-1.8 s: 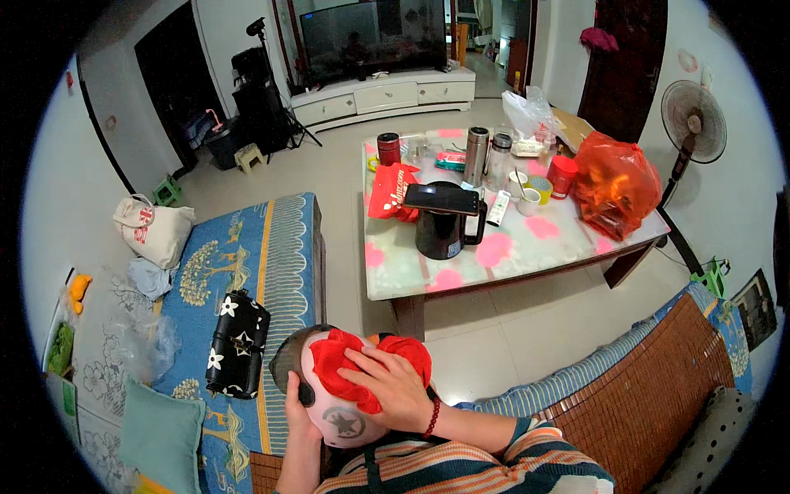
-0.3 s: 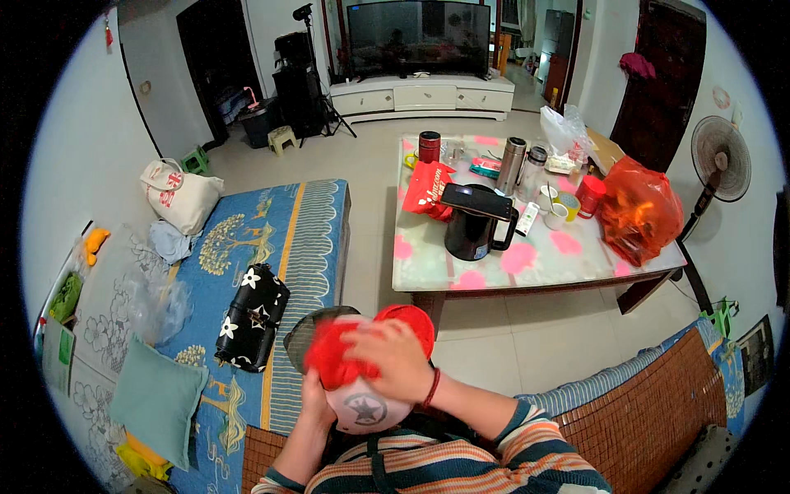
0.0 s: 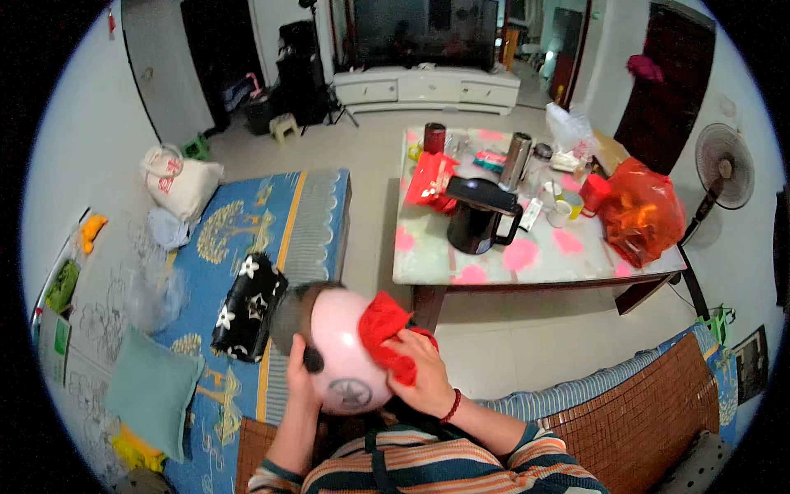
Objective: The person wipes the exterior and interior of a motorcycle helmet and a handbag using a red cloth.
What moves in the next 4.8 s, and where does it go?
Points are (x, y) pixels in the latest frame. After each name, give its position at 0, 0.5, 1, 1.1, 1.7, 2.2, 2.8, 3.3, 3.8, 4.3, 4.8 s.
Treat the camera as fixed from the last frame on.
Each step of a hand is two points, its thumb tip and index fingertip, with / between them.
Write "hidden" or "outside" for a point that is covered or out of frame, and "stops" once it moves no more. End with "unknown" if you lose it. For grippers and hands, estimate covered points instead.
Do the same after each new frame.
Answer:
pink motorcycle helmet: (341, 346) (361, 339) (351, 331) (351, 326) (353, 331) (354, 354) (378, 340) (377, 320) (379, 339) (366, 337) (355, 330)
red cloth: (390, 336) (406, 297) (424, 317) (427, 319) (420, 307) (428, 359) (451, 352) (448, 353) (454, 376) (442, 363) (380, 303)
left hand: (299, 326)/(328, 315) (328, 337)/(339, 319) (286, 309)/(312, 299) (286, 302)/(315, 293) (287, 311)/(314, 302) (271, 336)/(304, 315) (309, 332)/(335, 333) (321, 346)/(334, 341) (305, 357)/(342, 346) (293, 342)/(333, 335) (295, 334)/(329, 321)
right hand: (383, 375)/(377, 343) (408, 320)/(406, 291) (421, 310)/(414, 298) (420, 317)/(417, 298) (417, 313)/(412, 294) (422, 335)/(400, 337) (451, 320)/(422, 317) (453, 303)/(420, 301) (433, 322)/(406, 323) (439, 318)/(418, 324) (368, 334)/(372, 291)

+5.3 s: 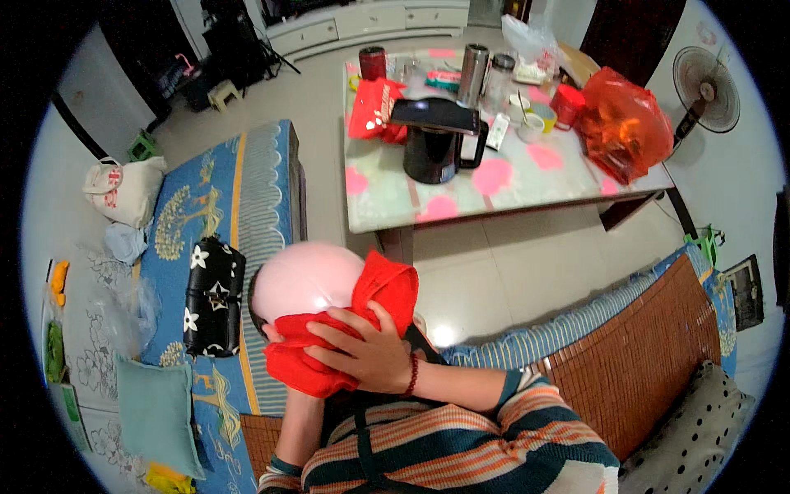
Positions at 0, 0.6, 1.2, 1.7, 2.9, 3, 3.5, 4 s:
pink motorcycle helmet: (315, 304) (302, 290) (287, 285) (320, 320) (335, 322) (333, 325) (318, 329) (315, 318)
red cloth: (342, 331) (335, 318) (346, 324) (381, 238) (413, 302) (412, 303) (398, 305) (379, 287)
left hand: (262, 328)/(305, 303) (294, 325)/(302, 300) (275, 330)/(267, 306) (303, 395)/(290, 333) (259, 327)/(287, 316) (257, 330)/(288, 320) (238, 348)/(271, 317) (244, 336)/(264, 316)
right hand: (336, 367)/(312, 343) (338, 352)/(307, 316) (345, 369)/(335, 323) (382, 248)/(364, 235) (403, 289)/(387, 283) (401, 293)/(387, 288) (384, 300)/(375, 292) (376, 300)/(369, 279)

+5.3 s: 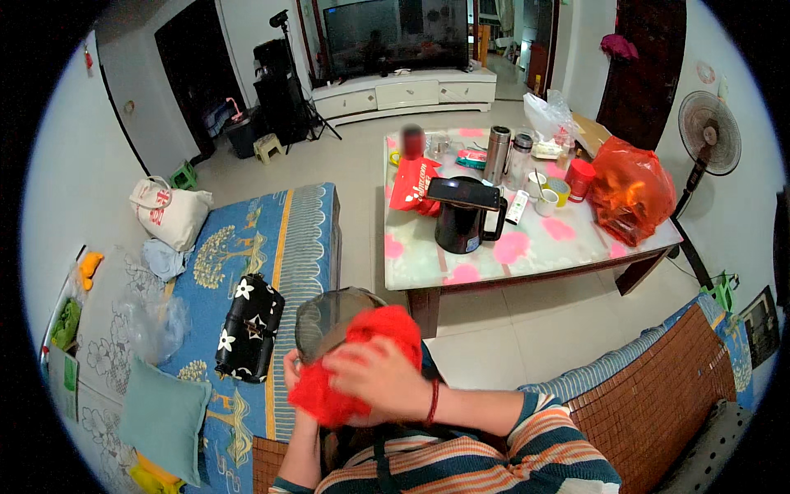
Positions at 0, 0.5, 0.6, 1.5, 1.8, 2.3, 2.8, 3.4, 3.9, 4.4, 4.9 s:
pink motorcycle helmet: (353, 354) (354, 359) (354, 359) (346, 358) (341, 358) (330, 361) (342, 354) stops
red cloth: (353, 363) (411, 338) (405, 339) (385, 337) (377, 335) (385, 338) (331, 358) (327, 362) (326, 378) (351, 347) (351, 350)
left hand: (311, 360)/(296, 348) (309, 363)/(294, 351) (302, 361)/(293, 351) (291, 363)/(286, 356) (281, 364)/(283, 352) (268, 368)/(285, 355) (295, 355)/(294, 353) stops
right hand: (357, 403)/(337, 384) (407, 345)/(412, 329) (403, 344)/(406, 328) (391, 341)/(392, 321) (383, 342)/(384, 323) (387, 350)/(390, 331) (362, 363)/(349, 322) (354, 378)/(333, 329) (342, 395)/(319, 354) (365, 345)/(364, 306) (355, 378)/(348, 319)

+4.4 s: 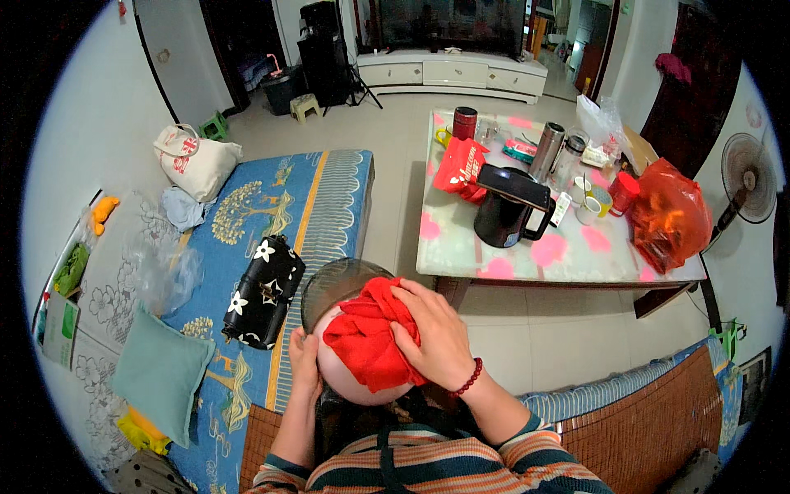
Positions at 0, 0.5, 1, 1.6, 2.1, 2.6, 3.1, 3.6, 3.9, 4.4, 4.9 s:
pink motorcycle helmet: (359, 331) (358, 333) (356, 330) (351, 335) (357, 329) (359, 336) (356, 336) (359, 340) (353, 338) (347, 344) (338, 315)
red cloth: (374, 335) (372, 337) (371, 331) (370, 326) (366, 352) (399, 319) (376, 330) (419, 321) (394, 327) (382, 323) (396, 336)
left hand: (312, 334)/(307, 328) (308, 334)/(310, 325) (300, 332)/(308, 319) (296, 337)/(319, 327) (307, 337)/(328, 328) (323, 348)/(337, 337) (323, 349)/(338, 335) (302, 349)/(322, 338) (306, 342)/(322, 331) (289, 351)/(312, 337) (280, 330)/(306, 312)
right hand: (389, 334)/(395, 291) (372, 366)/(375, 304) (374, 352)/(372, 305) (364, 349)/(366, 314) (351, 393)/(326, 362) (398, 319)/(397, 291) (379, 354)/(362, 321) (413, 323)/(407, 291) (402, 344)/(390, 316) (389, 344)/(377, 314) (390, 357)/(394, 323)

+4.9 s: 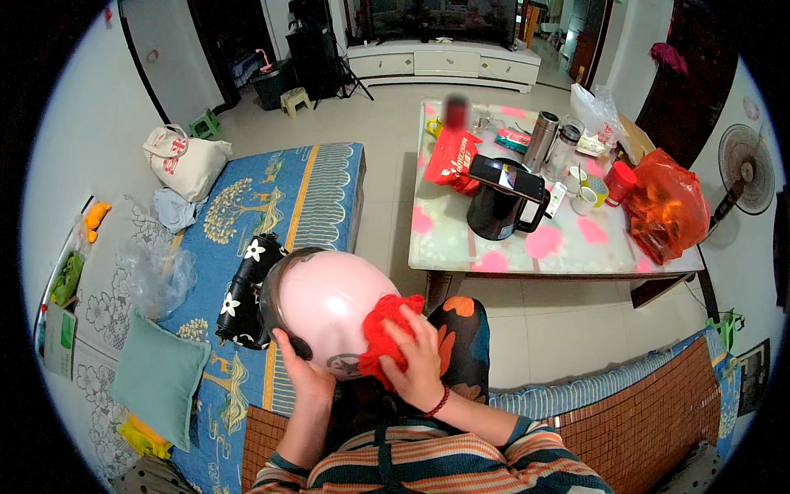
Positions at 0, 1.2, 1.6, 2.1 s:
pink motorcycle helmet: (332, 314) (320, 296) (313, 299) (337, 325)
red cloth: (390, 335) (412, 314) (360, 319) (416, 384)
left hand: (273, 330)/(299, 311) (252, 321)/(284, 297) (257, 322)/(291, 297) unknown
right hand: (385, 356)/(388, 322) (409, 286)/(402, 268) (371, 324)/(357, 307) (420, 353)/(391, 308)

